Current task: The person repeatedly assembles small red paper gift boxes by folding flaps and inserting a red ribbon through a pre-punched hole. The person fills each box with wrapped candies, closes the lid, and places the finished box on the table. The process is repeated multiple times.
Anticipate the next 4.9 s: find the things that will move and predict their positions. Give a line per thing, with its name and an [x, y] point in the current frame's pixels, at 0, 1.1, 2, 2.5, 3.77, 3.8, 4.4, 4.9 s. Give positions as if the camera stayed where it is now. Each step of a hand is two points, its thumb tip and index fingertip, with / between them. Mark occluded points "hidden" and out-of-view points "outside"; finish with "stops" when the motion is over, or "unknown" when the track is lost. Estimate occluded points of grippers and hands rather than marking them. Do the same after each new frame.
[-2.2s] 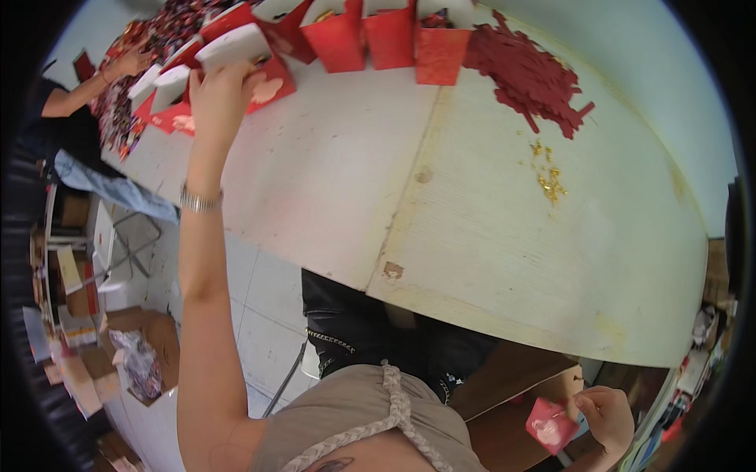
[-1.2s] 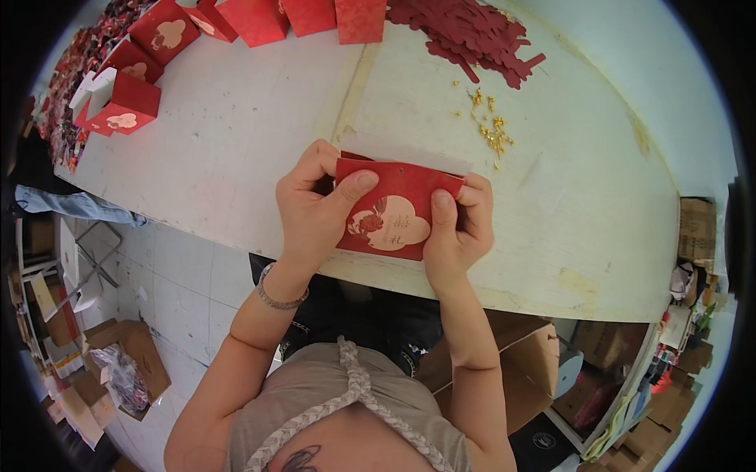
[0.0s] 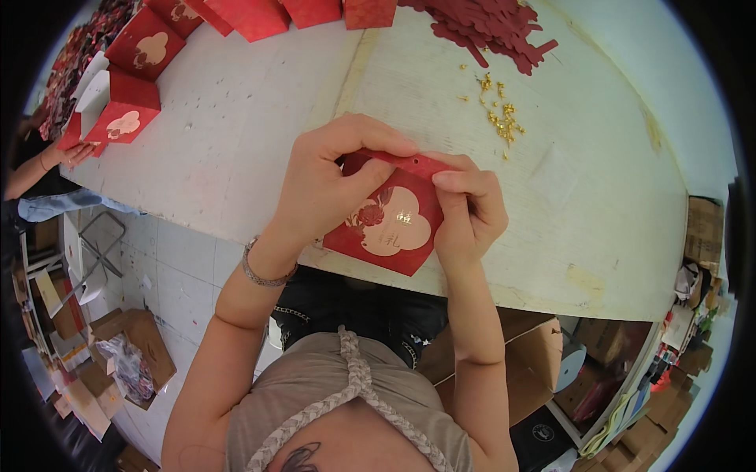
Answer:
red paper gift box: [387, 215] [399, 112] [385, 150] [397, 194] [401, 180] stops
dark red ribbon strip: hidden hidden [575, 119] [422, 77] [417, 108] [412, 107] [386, 105] [394, 109]
small gold fastener pin: hidden hidden hidden hidden [402, 175] [403, 175] [406, 179] [404, 191]
left hand: [383, 163]/[406, 151] [391, 148]/[377, 95] [363, 109]/[361, 100] [389, 151]/[395, 141] [394, 168]/[395, 119] [393, 168]/[394, 121] [394, 174]/[383, 121] [394, 182]/[379, 160]
right hand: [442, 174]/[440, 178] [374, 184]/[370, 158] [579, 124]/[579, 118] [446, 135]/[443, 126] [407, 204]/[412, 184] [405, 203]/[412, 183] [407, 203]/[412, 187] [416, 201]/[429, 190]

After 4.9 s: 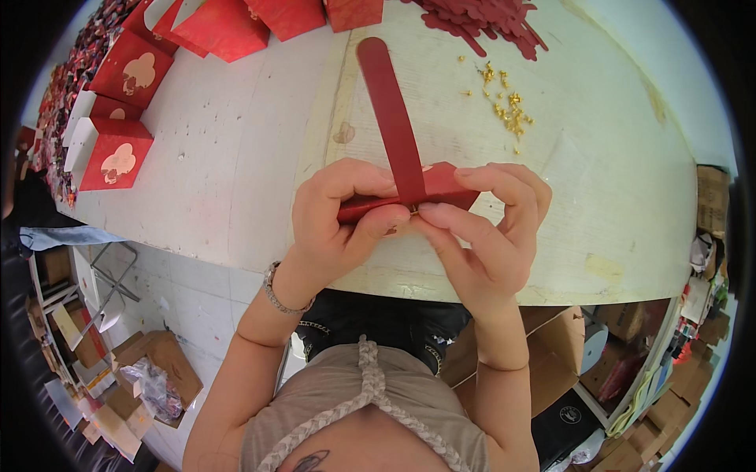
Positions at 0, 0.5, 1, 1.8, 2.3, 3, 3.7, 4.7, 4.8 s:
red paper gift box: [411, 197] [418, 193] [402, 198] [405, 199] [408, 196] [412, 217] [399, 265] hidden hidden
red paper gift box: [112, 155] [112, 155] [112, 155] [112, 155] [112, 155] [112, 155] [112, 155] [399, 155] [398, 156]
dark red ribbon strip: [393, 122] [357, 152] [347, 166] [354, 225] [357, 246] [373, 236] [406, 238] hidden hidden
small gold fastener pin: [415, 210] [396, 235] [391, 219] [394, 213] [391, 213] hidden hidden hidden hidden
left hand: [403, 201]/[384, 181] [405, 237]/[394, 211] [356, 179]/[373, 179] [362, 207]/[369, 192] [375, 234]/[382, 215] [370, 231]/[382, 214] [381, 245]/[386, 235] [376, 253]/[304, 128] [360, 227]/[339, 133]
right hand: [428, 217]/[441, 208] [414, 243]/[426, 234] [401, 244]/[426, 229] [399, 245]/[424, 225] [403, 243]/[424, 222] [400, 242]/[415, 209] [405, 249]/[420, 250] [409, 249]/[455, 204] [411, 239]/[451, 196]

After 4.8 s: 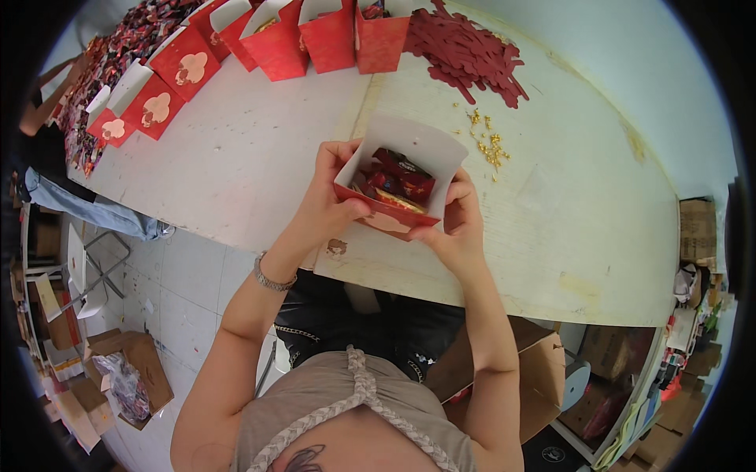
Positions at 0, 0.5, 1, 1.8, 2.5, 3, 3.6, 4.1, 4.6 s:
red paper gift box: [397, 183] [401, 208] [392, 217] [390, 144] [393, 190] [399, 206] [391, 202] [392, 208] [381, 206]
dark red ribbon strip: hidden hidden hidden hidden hidden [426, 171] [387, 118] [388, 124] [432, 178]
small gold fastener pin: hidden hidden hidden hidden hidden hidden hidden [454, 162] [402, 196]
left hand: [369, 209]/[357, 148] [383, 160]/[373, 149] [389, 159]/[395, 150] [417, 196]/[409, 148] [377, 152]/[382, 147] [407, 174]/[411, 161] [387, 167]/[384, 160] [387, 178]/[380, 170] [396, 189]/[393, 178]
right hand: [405, 233]/[437, 202] [431, 191]/[449, 167] [439, 173]/[432, 161] [403, 174]/[407, 149] [479, 30]/[481, 28] [458, 165]/[460, 160] [474, 68]/[461, 42] [448, 179]/[454, 162] [412, 204]/[423, 194]

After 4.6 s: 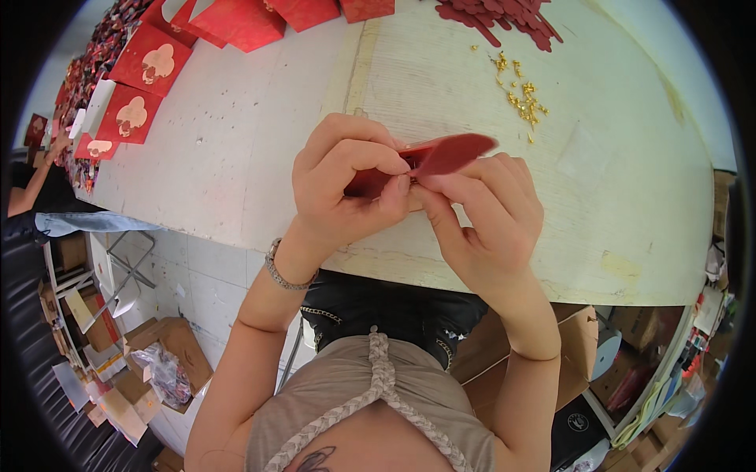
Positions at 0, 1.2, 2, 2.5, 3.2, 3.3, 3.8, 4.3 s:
red paper gift box: [399, 171] [373, 172] [413, 162] [408, 164] [406, 170] [406, 170] [409, 173] [414, 193]
dark red ribbon strip: [452, 153] [396, 150] [370, 174] [360, 181] [376, 232] [377, 234] [382, 235] [407, 168]
small gold fastener pin: [413, 181] [382, 200] [396, 186] [396, 186] hidden hidden hidden hidden
left hand: [406, 170]/[398, 159] [375, 116]/[402, 108] [392, 139]/[375, 145] [359, 159]/[377, 156] [368, 204]/[393, 187] [375, 209]/[390, 195] [384, 203]/[389, 196] [385, 180]/[397, 133]
right hand: [428, 188]/[441, 178] [405, 209]/[425, 189] [410, 211]/[430, 195] [402, 213]/[426, 188] [407, 216]/[425, 191] [408, 217]/[427, 197] [413, 214]/[435, 200] [415, 195]/[447, 191]

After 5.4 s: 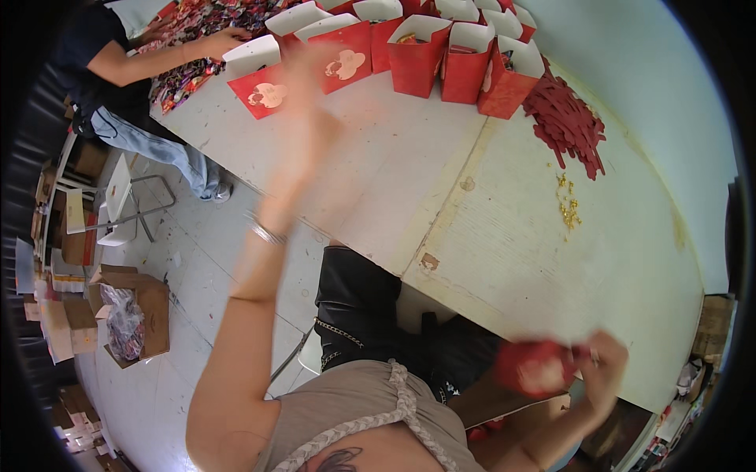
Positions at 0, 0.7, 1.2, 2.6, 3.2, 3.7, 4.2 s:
red paper gift box: [260, 83] [459, 245] [469, 273] [461, 274] [452, 277] [440, 287] [445, 249]
left hand: [373, 112]/[345, 64] [467, 274]/[457, 180] [482, 234]/[475, 229] [496, 211]/[499, 200] [492, 213]/[501, 209] [485, 220]/[488, 231] [496, 213]/[507, 208]
right hand: [575, 356]/[577, 350] [481, 300]/[517, 278] [527, 265]/[530, 261] [529, 238]/[528, 223] [523, 239]/[525, 230] [518, 253]/[514, 249] [509, 250]/[526, 228]

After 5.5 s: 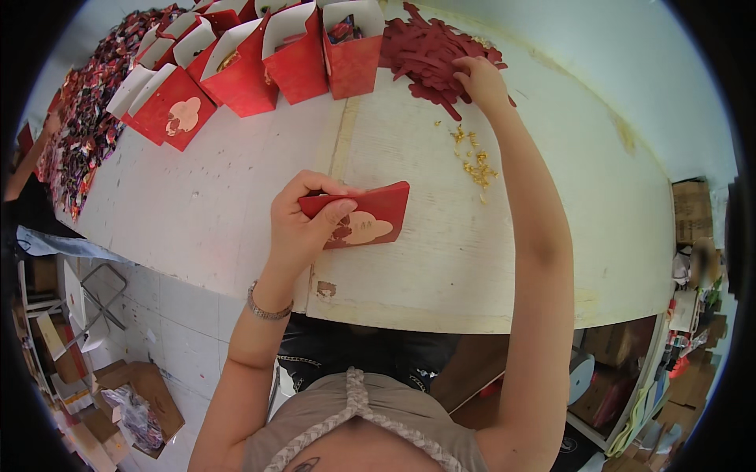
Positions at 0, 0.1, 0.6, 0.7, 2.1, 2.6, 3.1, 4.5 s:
red paper gift box: [360, 217] [369, 217] [374, 207] [374, 204] [391, 239] [395, 238] [399, 239] [375, 238]
dark red ribbon strip: hidden hidden [353, 134] [353, 136] [379, 291] [388, 303] [393, 306] [373, 208]
left hand: [347, 202]/[339, 194] [356, 199]/[348, 192] [355, 188]/[360, 175] [356, 187]/[360, 174] [378, 239]/[383, 226] [378, 242]/[387, 233] [377, 260]/[379, 255] [351, 203]/[392, 187]
right hand: [457, 73]/[455, 63] [463, 70]/[463, 62] [383, 217]/[380, 190] [382, 217]/[379, 189] [401, 266]/[403, 253] [398, 270]/[405, 253] [394, 279]/[397, 263] [381, 268]/[400, 260]

